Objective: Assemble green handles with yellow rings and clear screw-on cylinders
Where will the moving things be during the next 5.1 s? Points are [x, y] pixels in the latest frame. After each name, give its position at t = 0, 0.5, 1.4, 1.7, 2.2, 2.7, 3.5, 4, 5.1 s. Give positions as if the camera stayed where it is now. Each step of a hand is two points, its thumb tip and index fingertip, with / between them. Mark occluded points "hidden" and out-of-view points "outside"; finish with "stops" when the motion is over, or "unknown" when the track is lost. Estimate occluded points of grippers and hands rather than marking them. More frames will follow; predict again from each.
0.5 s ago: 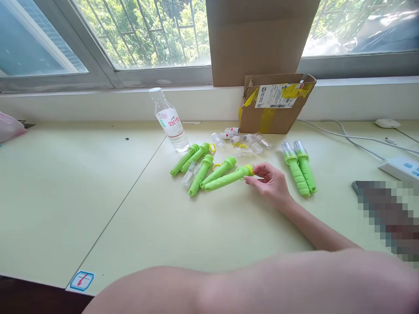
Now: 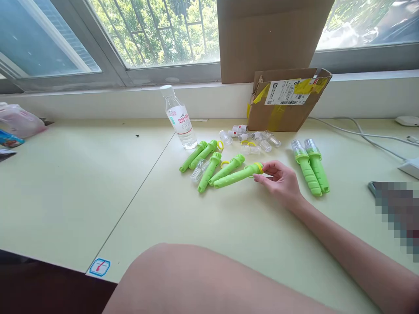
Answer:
green plastic handle: [238, 176] [238, 175] [247, 168] [246, 171] [245, 175] stops
yellow ring: [259, 168] [260, 167] [267, 163] [266, 164] [263, 166] stops
right hand: [255, 177]/[263, 172] [255, 176]/[263, 173] [262, 171]/[270, 168] [260, 173]/[268, 169] [258, 174]/[266, 171] stops

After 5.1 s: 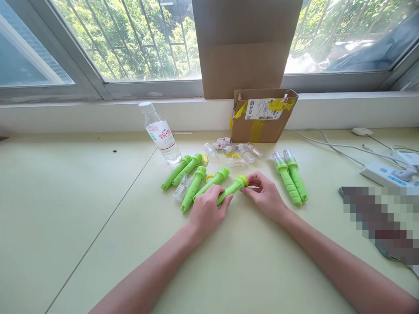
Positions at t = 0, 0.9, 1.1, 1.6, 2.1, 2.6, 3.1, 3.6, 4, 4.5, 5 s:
left hand: [230, 196]/[225, 199] [231, 192]/[225, 201] [231, 191]/[226, 200] [232, 194]/[226, 191] [231, 193]/[224, 193] [230, 191]/[223, 195] [231, 194]/[224, 193] [233, 194]/[225, 196] [233, 195]/[225, 199] [232, 193]/[222, 202] [230, 190]/[218, 204]

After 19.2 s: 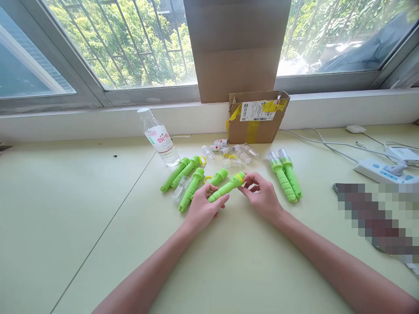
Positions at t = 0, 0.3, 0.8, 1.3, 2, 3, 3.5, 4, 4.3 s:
left hand: [231, 195]/[220, 197] [229, 196]/[222, 198] [227, 191]/[223, 200] [226, 190]/[223, 207] [229, 193]/[224, 202] [230, 194]/[224, 203] [229, 192]/[223, 203] stops

